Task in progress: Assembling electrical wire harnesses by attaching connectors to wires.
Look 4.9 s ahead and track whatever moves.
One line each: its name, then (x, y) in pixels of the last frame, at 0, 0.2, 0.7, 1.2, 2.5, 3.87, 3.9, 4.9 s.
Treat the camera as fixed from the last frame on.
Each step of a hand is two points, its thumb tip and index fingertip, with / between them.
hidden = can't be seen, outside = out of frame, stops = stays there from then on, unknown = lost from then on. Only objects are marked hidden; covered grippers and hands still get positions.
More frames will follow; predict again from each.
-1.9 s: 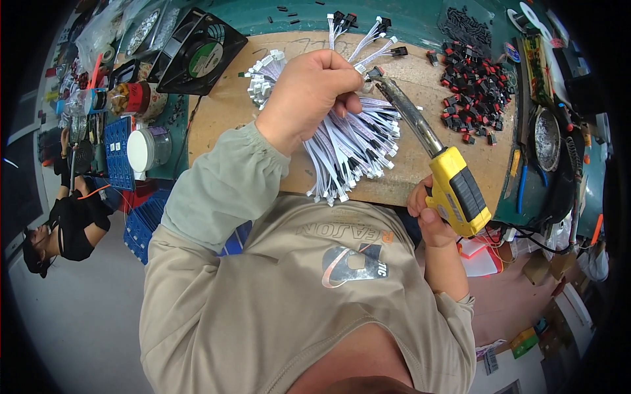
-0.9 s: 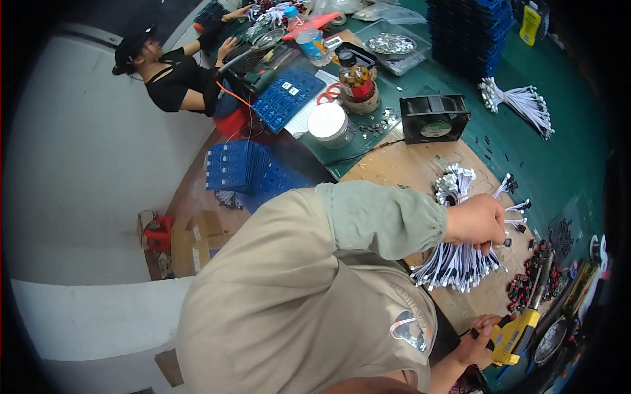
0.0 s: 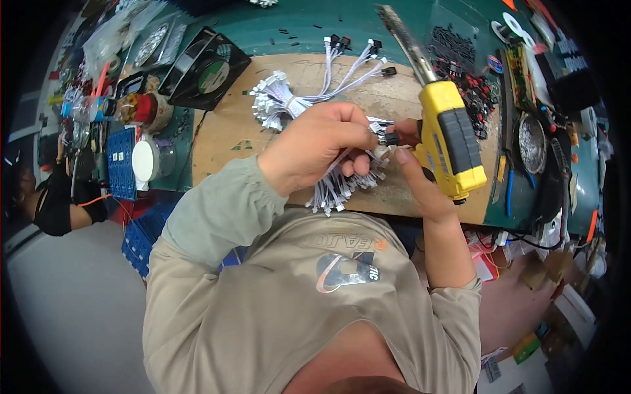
yellow soldering gun: (446, 123) (436, 123) (435, 115) (431, 112) (444, 188) (470, 130) (468, 127) (443, 102)
white wire harness with rocker switch: (367, 143) (368, 143) (366, 138) (365, 137) (356, 99) (376, 132) stops
left hand: (372, 137)/(366, 137) (371, 137)/(366, 138) (369, 134)/(370, 131) (371, 132)/(366, 134) (356, 95)/(350, 97) (373, 126)/(366, 128) (374, 128)/(366, 129) (378, 147)/(368, 143)
right hand: (401, 156)/(411, 122) (395, 153)/(404, 122) (395, 148)/(405, 118) (395, 144)/(403, 115) (414, 209)/(419, 200) (423, 163)/(448, 126) (420, 160)/(444, 123) (408, 142)/(424, 108)

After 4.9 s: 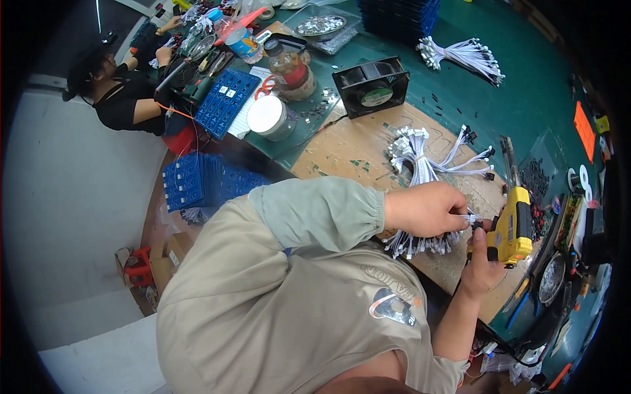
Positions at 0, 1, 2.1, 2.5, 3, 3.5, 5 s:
yellow soldering gun: (515, 219) (513, 224) (509, 223) (508, 222) (506, 223) (510, 234) (521, 275)
white wire harness with rocker switch: (465, 219) (465, 220) (445, 213) (441, 211) (439, 207) (464, 225) (482, 71)
left hand: (463, 228)/(456, 221) (463, 232)/(461, 218) (461, 224)/(456, 223) (461, 224)/(458, 221) (463, 225)/(462, 222) (468, 234)/(464, 229) (506, 79)/(511, 79)
right hand: (478, 235)/(500, 216) (476, 237)/(497, 220) (473, 237)/(486, 228) (473, 237)/(485, 228) (472, 238)/(483, 230) (473, 244)/(494, 230) (498, 281)/(509, 267)

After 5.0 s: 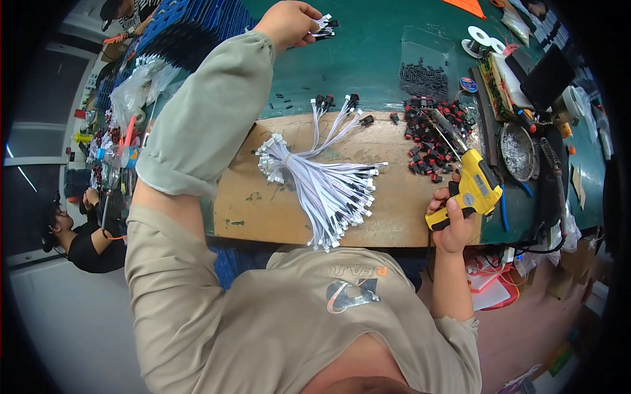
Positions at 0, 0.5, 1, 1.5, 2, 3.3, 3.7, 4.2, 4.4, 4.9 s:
yellow soldering gun: (474, 177) (477, 178) (519, 187) (523, 182) (522, 185) (522, 185) (529, 194) (525, 194) stops
white wire harness with rocker switch: (314, 33) (330, 62) (301, 139) (316, 75) (308, 98) stops
white wire with plug: hidden hidden hidden hidden hidden (366, 165) (353, 139) (344, 133) (356, 142) (349, 162)
left hand: (317, 25)/(324, 21) (334, 65)/(339, 52) (325, 146)/(340, 133) (332, 76)/(335, 59) (366, 86)/(371, 66) (358, 169)/(359, 158) (351, 148)/(352, 143) (349, 140)/(350, 130) (356, 148)/(359, 144) (359, 171)/(362, 167)
right hand: (451, 201)/(456, 179) (453, 200)/(456, 177) (513, 205)/(500, 199) (519, 197)/(507, 198) (515, 201)/(504, 200) (517, 194)/(505, 197) (523, 205)/(514, 206) (514, 206)/(508, 224) (511, 208)/(514, 216) (365, 159)/(367, 151)

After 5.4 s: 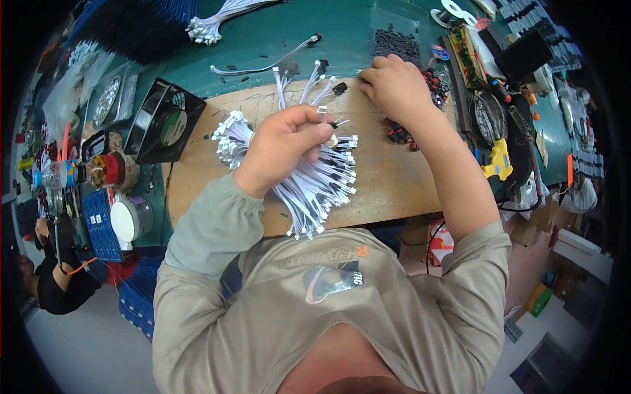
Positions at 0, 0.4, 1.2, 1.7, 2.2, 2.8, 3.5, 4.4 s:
yellow soldering gun: (499, 158) (499, 158) (499, 158) (499, 158) (499, 158) (499, 158) (499, 158) (517, 172)
white wire with plug: (324, 122) (324, 121) (320, 123) (319, 124) (320, 126) (315, 138) (297, 132) (310, 122)
black and red rocker switch: (362, 76) (363, 99) (355, 120) (353, 121) (351, 123) (341, 129) (320, 116) (332, 106)
left hand: (328, 130)/(333, 123) (328, 129)/(334, 120) (324, 128)/(326, 118) (323, 127)/(327, 121) (325, 125)/(327, 122) (328, 132)/(326, 133) (306, 123)/(307, 124) (320, 110)/(317, 114)
right hand: (371, 82)/(372, 77) (367, 91)/(358, 90) (363, 126)/(358, 113) (359, 130)/(355, 115) (358, 132)/(355, 116) (354, 137)/(345, 118) (459, 144)/(457, 140) (502, 188)/(497, 178)

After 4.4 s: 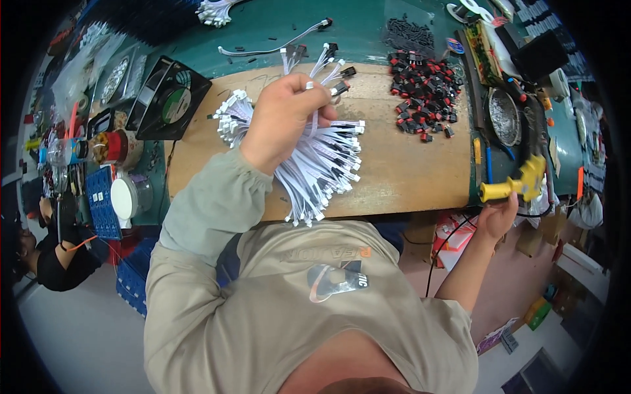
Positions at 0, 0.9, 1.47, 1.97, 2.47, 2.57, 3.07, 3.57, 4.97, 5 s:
yellow soldering gun: (529, 175) (437, 164) (433, 160) (435, 163) (433, 163) (437, 168) (437, 174) (428, 173) (406, 85) (403, 86)
white wire with plug: (317, 103) (317, 107) (317, 107) (316, 107) (315, 108) (316, 108) (316, 107) (316, 106) (339, 119) (340, 119)
black and red rocker switch: (340, 89) (339, 84) (338, 83) (339, 83) (338, 82) (339, 82) (339, 82) (339, 82) (361, 117) (363, 118)
left hand: (327, 92)/(324, 97) (329, 89)/(328, 92) (328, 88)/(329, 92) (327, 88)/(328, 92) (327, 87)/(328, 92) (328, 87)/(329, 92) (328, 87)/(326, 94) (328, 87)/(326, 93) (347, 118)/(344, 119) (348, 119)/(345, 119)
right hand: (514, 191)/(509, 180) (410, 196)/(412, 160) (409, 190)/(410, 166) (411, 194)/(412, 172) (405, 193)/(409, 173) (407, 196)/(413, 160) (410, 198)/(419, 165) (405, 195)/(407, 185) (380, 126)/(386, 97) (378, 126)/(383, 100)

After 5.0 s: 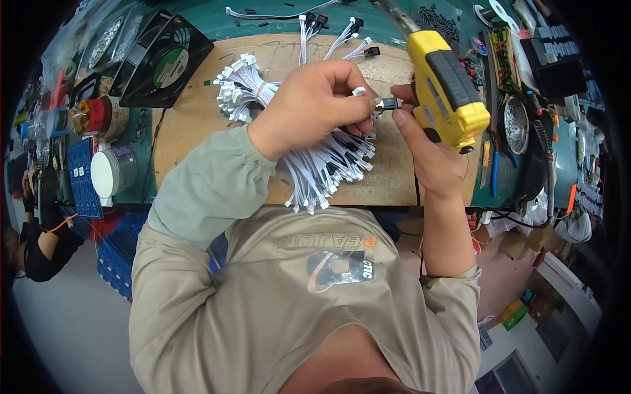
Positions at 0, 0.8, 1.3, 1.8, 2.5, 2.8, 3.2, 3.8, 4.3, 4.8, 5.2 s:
yellow soldering gun: (440, 79) (445, 75) (438, 79) (438, 86) (526, 149) (533, 178) (527, 166) (524, 162) stops
white wire with plug: (364, 100) (364, 99) (364, 98) (365, 99) (358, 78) (357, 21) (345, 34) stops
black and red rocker switch: (389, 103) (395, 99) (393, 102) (393, 106) (389, 81) (387, 19) (367, 28) (364, 24) stops
left hand: (372, 102)/(368, 102) (370, 115)/(367, 109) (375, 117)/(372, 106) (373, 114)/(371, 107) (358, 93)/(366, 83) (360, 31)/(366, 11) (344, 44)/(350, 19) (350, 99)/(365, 85) (347, 93)/(367, 74) (349, 97)/(367, 71) (361, 103)/(368, 83)
right hand: (403, 115)/(412, 88) (399, 112)/(410, 90) (397, 115)/(410, 93) (398, 118)/(413, 93) (495, 151)/(483, 127) (522, 170)/(509, 166) (515, 160)/(503, 158) (508, 180)/(508, 180) (439, 126)/(444, 113) (382, 98)/(378, 86) (381, 97)/(375, 79)

